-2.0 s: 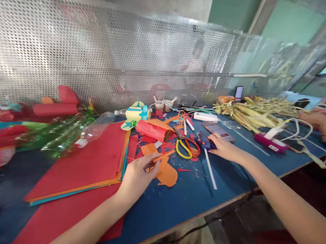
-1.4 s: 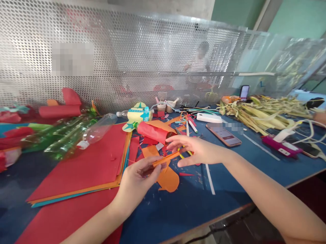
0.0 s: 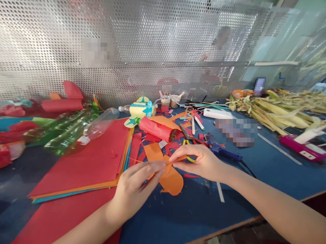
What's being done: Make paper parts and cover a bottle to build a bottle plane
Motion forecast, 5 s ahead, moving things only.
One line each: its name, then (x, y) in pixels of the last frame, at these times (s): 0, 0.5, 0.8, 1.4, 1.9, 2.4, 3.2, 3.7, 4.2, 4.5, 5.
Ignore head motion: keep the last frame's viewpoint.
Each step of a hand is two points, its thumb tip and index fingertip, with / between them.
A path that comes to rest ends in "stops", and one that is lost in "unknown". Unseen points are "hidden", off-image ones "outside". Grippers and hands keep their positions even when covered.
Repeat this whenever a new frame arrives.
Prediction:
thin orange paper roll: (167, 163) (168, 160) (167, 158) (165, 157) (166, 162) (167, 162) (167, 162) (167, 163) (165, 153) (167, 155) (187, 128)
left hand: (159, 170)/(166, 171) (158, 167)/(162, 166) (156, 165)/(158, 164) (158, 163)/(160, 158) (161, 165)/(165, 166) (160, 165)/(167, 161) (162, 167)/(166, 164) (162, 167)/(168, 165) (156, 160)/(157, 158) (156, 159)/(157, 158) (163, 172)/(160, 161)
right hand: (174, 165)/(170, 165) (176, 163)/(174, 156) (177, 159)/(176, 156) (177, 157)/(178, 156) (173, 165)/(173, 163) (174, 157)/(169, 162) (171, 168)/(171, 162) (171, 167)/(172, 162) (175, 149)/(175, 149) (172, 156)/(174, 156) (192, 130)/(192, 128)

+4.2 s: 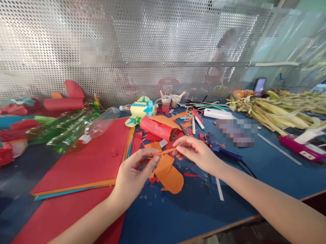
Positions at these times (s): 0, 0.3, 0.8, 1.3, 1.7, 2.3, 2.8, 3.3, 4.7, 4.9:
thin orange paper roll: (166, 151) (167, 153) (188, 127) (177, 137) (175, 146) hidden hidden hidden hidden hidden
small orange paper rectangle: (165, 166) (165, 166) (164, 164) (163, 160) (155, 147) (165, 154) stops
left hand: (157, 159)/(158, 156) (157, 158)/(158, 157) (164, 171)/(161, 159) (155, 161)/(160, 151) (151, 149)/(147, 141) (159, 160)/(160, 159) (166, 168)/(163, 163) (164, 166)/(162, 160) (161, 161)/(163, 157) (163, 168)/(168, 163)
right hand: (176, 148)/(175, 148) (173, 155)/(175, 155) (193, 129)/(192, 127) (183, 140)/(181, 137) (182, 150)/(179, 148) (175, 160)/(171, 157) (175, 161)/(175, 163) (174, 161)/(177, 160) (175, 157)/(177, 156) (173, 157)/(177, 156)

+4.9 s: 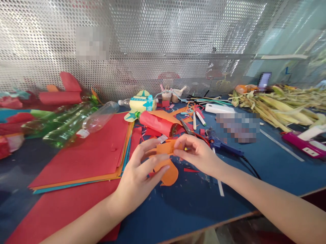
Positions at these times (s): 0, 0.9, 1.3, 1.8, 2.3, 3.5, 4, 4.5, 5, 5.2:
small orange paper rectangle: (167, 148) (168, 163) stops
left hand: (163, 163)/(168, 159) (164, 166)/(164, 169) (163, 164)/(163, 168) (163, 167)/(162, 170) (161, 165)/(163, 167) stops
right hand: (173, 152)/(177, 151) (173, 166)/(173, 168) (171, 167)/(170, 167) (173, 165)/(173, 168) (175, 165)/(173, 166) (174, 163)/(173, 167) (174, 163)/(173, 165) (174, 167)/(175, 170) (173, 165)/(176, 168) (174, 164)/(176, 166)

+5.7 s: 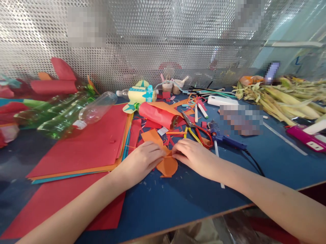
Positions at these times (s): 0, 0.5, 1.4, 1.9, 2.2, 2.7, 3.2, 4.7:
small orange paper rectangle: (169, 154) (168, 152) (168, 152) (168, 152) (169, 152) (168, 151) (167, 149) (166, 144)
left hand: (163, 157)/(164, 161) (163, 156)/(163, 159) (162, 154)/(166, 154) (161, 154)/(164, 156) (161, 154)/(166, 154) (162, 151)/(165, 153) (160, 150)/(163, 150) (159, 140)/(158, 144)
right hand: (173, 155)/(174, 158) (175, 154)/(174, 156) (175, 155)/(175, 157) (175, 152)/(173, 154) (175, 152)/(174, 155) (174, 152)/(174, 154) (174, 150)/(174, 151) (181, 144)/(177, 144)

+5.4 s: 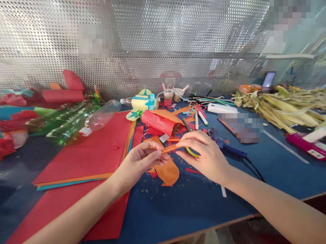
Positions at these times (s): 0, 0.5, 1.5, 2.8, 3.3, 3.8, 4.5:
left hand: (165, 152)/(161, 152) (169, 156)/(164, 154) (169, 163)/(167, 155) (164, 152)/(165, 150) (168, 154)/(164, 153) (170, 158)/(164, 155) (168, 161)/(166, 158)
right hand: (180, 150)/(178, 148) (180, 145)/(177, 141) (178, 148)/(179, 144) (180, 141)/(179, 141) (177, 149)/(177, 146) (177, 153)/(176, 151) (174, 154)/(178, 153)

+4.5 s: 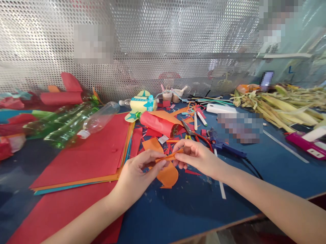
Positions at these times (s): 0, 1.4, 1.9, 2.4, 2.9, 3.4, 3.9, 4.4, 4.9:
left hand: (166, 163)/(164, 160) (168, 166)/(165, 162) (174, 166)/(164, 164) (172, 163)/(163, 159) (167, 158)/(162, 156) (169, 163)/(166, 160) (171, 164)/(171, 162) (171, 162)/(171, 162) (172, 166)/(173, 161)
right hand: (173, 156)/(176, 155) (174, 159)/(178, 154) (177, 164)/(175, 157) (174, 159)/(175, 156) (177, 157)/(180, 146) (174, 164)/(168, 163) (174, 161)/(171, 165) (175, 158)/(174, 159) (174, 158)/(177, 163)

